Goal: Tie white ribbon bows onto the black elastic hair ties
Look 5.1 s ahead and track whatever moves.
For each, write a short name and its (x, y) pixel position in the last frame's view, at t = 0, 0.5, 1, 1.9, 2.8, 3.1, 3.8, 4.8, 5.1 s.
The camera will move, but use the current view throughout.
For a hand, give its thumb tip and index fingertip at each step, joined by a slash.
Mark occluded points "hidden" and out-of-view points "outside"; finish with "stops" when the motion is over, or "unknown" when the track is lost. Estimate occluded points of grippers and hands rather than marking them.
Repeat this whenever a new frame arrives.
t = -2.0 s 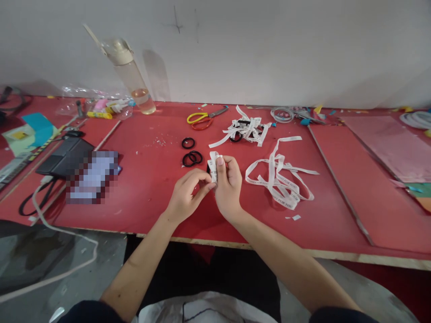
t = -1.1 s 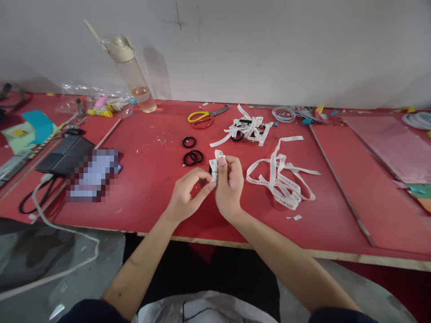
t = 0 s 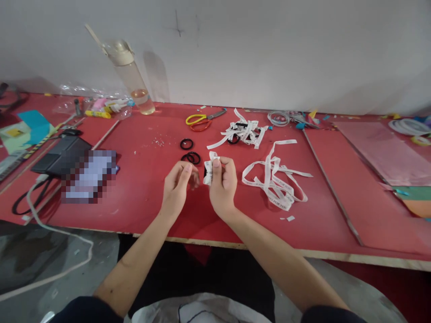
white ribbon bow on black hair tie: (210, 168) (216, 159) (212, 164) (214, 158) (223, 158) (221, 158) (216, 161) (211, 161) (209, 167)
left hand: (192, 165)/(198, 174) (213, 157)/(210, 163) (213, 153)/(211, 161) (215, 160)/(211, 161) (221, 168)/(219, 160) (222, 168)/(217, 160) (213, 160)/(210, 162) (204, 155)/(204, 165) (207, 155)/(206, 165)
right hand: (216, 160)/(212, 166) (218, 163)/(214, 165) (217, 159)/(214, 164) (218, 160)/(216, 163) (229, 153)/(227, 159) (228, 152)/(226, 160) (220, 160)/(218, 162) (208, 165)/(208, 167) (210, 164)/(212, 169)

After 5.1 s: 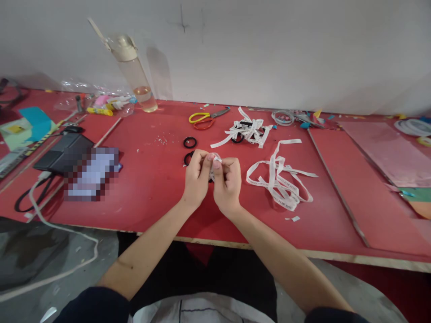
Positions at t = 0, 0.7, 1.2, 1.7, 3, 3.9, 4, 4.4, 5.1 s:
white ribbon bow on black hair tie: (215, 166) (216, 166) (219, 162) (214, 167) (221, 164) (221, 163) (222, 163) (222, 158) (223, 157)
left hand: (213, 154)/(211, 164) (209, 152)/(213, 161) (214, 156)/(214, 165) (206, 153)/(207, 162) (218, 159)/(219, 156) (211, 156)/(212, 163) (212, 156)/(216, 164) (211, 159)/(212, 166) (215, 159)/(217, 162)
right hand: (216, 163)/(217, 168) (225, 156)/(223, 163) (222, 163)/(221, 163) (225, 163)/(215, 160) (226, 160)/(221, 161) (227, 159)/(225, 163) (230, 157)/(228, 162) (215, 168)/(216, 167) (220, 163)/(218, 161)

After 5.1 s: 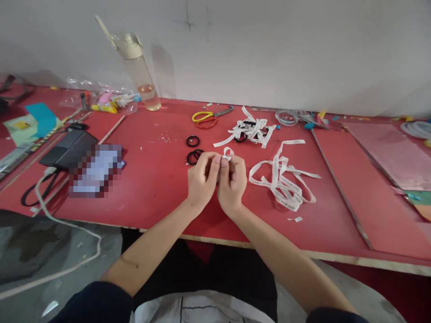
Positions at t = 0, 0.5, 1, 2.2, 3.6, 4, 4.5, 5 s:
white ribbon bow on black hair tie: (227, 156) (224, 162) (221, 157) (223, 162) (221, 129) stops
black elastic hair tie: (198, 155) (198, 155) (198, 155) (203, 155) (207, 174) (206, 177) (206, 178) (179, 204)
left hand: (219, 158)/(220, 160) (215, 154)/(217, 163) (218, 157)/(217, 163) (206, 140)/(206, 153) (218, 163)/(208, 173) (220, 167)/(210, 175) (222, 170)/(214, 177) (218, 165)/(215, 170)
right hand: (223, 161)/(221, 160) (229, 158)/(226, 158) (221, 163)/(219, 161) (235, 153)/(229, 160) (224, 152)/(220, 150) (223, 164)/(219, 161) (244, 173)/(238, 169) (206, 182)/(203, 178)

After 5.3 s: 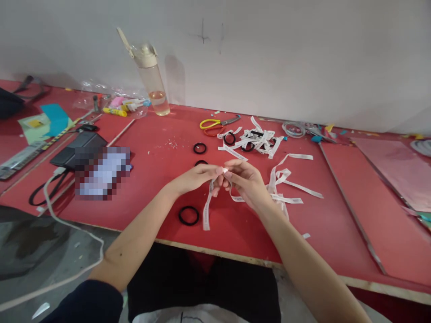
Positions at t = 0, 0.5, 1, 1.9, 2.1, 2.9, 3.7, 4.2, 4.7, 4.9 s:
black elastic hair tie: (189, 215) (189, 215) (206, 178) stops
white printed ribbon strip: (222, 173) (205, 178) (216, 182) (227, 171) (227, 179) (217, 180) (223, 187) (233, 192) (205, 176) (200, 172)
left hand: (224, 166)/(222, 186) (196, 138)/(196, 161) (195, 137)/(195, 159) (238, 183)/(233, 191) (240, 206)/(230, 211) (230, 215)/(242, 224) (239, 231)/(255, 212) (245, 235)/(238, 243) unknown
right hand: (226, 173)/(226, 166) (199, 222)/(191, 222) (218, 183)/(208, 183) (227, 177)/(218, 173) (227, 174)/(219, 170) (221, 178)/(213, 179) (228, 176)/(222, 179) (242, 177)/(230, 176) (226, 175)/(221, 181) (219, 178)/(219, 186)

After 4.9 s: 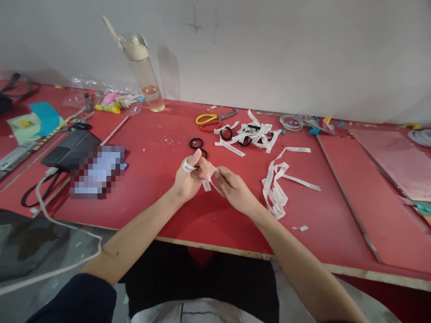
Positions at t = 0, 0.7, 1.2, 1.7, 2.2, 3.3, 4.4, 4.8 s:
white printed ribbon strip: (195, 168) (195, 173) (204, 180) (214, 189) (208, 174) (201, 168) stops
left hand: (197, 143)/(206, 182) (206, 150)/(217, 187) (221, 177)/(239, 197) (234, 207)/(247, 192) (226, 173)/(233, 158) (179, 132)/(201, 132) (177, 135)/(203, 134) (178, 135)/(207, 139)
right hand: (215, 173)/(216, 182) (212, 189)/(210, 189) (217, 185)/(211, 181) (224, 173)/(221, 179) (213, 180)/(216, 189) (215, 180)/(207, 182) (209, 183)/(208, 183) (211, 182)/(216, 185)

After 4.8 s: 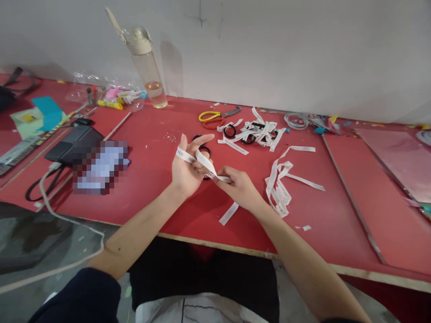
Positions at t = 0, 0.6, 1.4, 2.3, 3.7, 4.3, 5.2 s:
white printed ribbon strip: (205, 162) (211, 165) (213, 168) (229, 181) (205, 173) (210, 180) (195, 165)
left hand: (182, 131)/(211, 135) (195, 134)/(222, 150) (227, 159)/(226, 152) (224, 177)/(227, 178) (223, 171)/(237, 188) (229, 184)/(240, 194) (203, 149)/(230, 165)
right hand: (214, 180)/(218, 183) (214, 175)/(219, 179) (215, 181)/(219, 187) (241, 188)/(239, 193) (225, 176)/(218, 179) (221, 179)/(216, 177) (224, 171)/(215, 167)

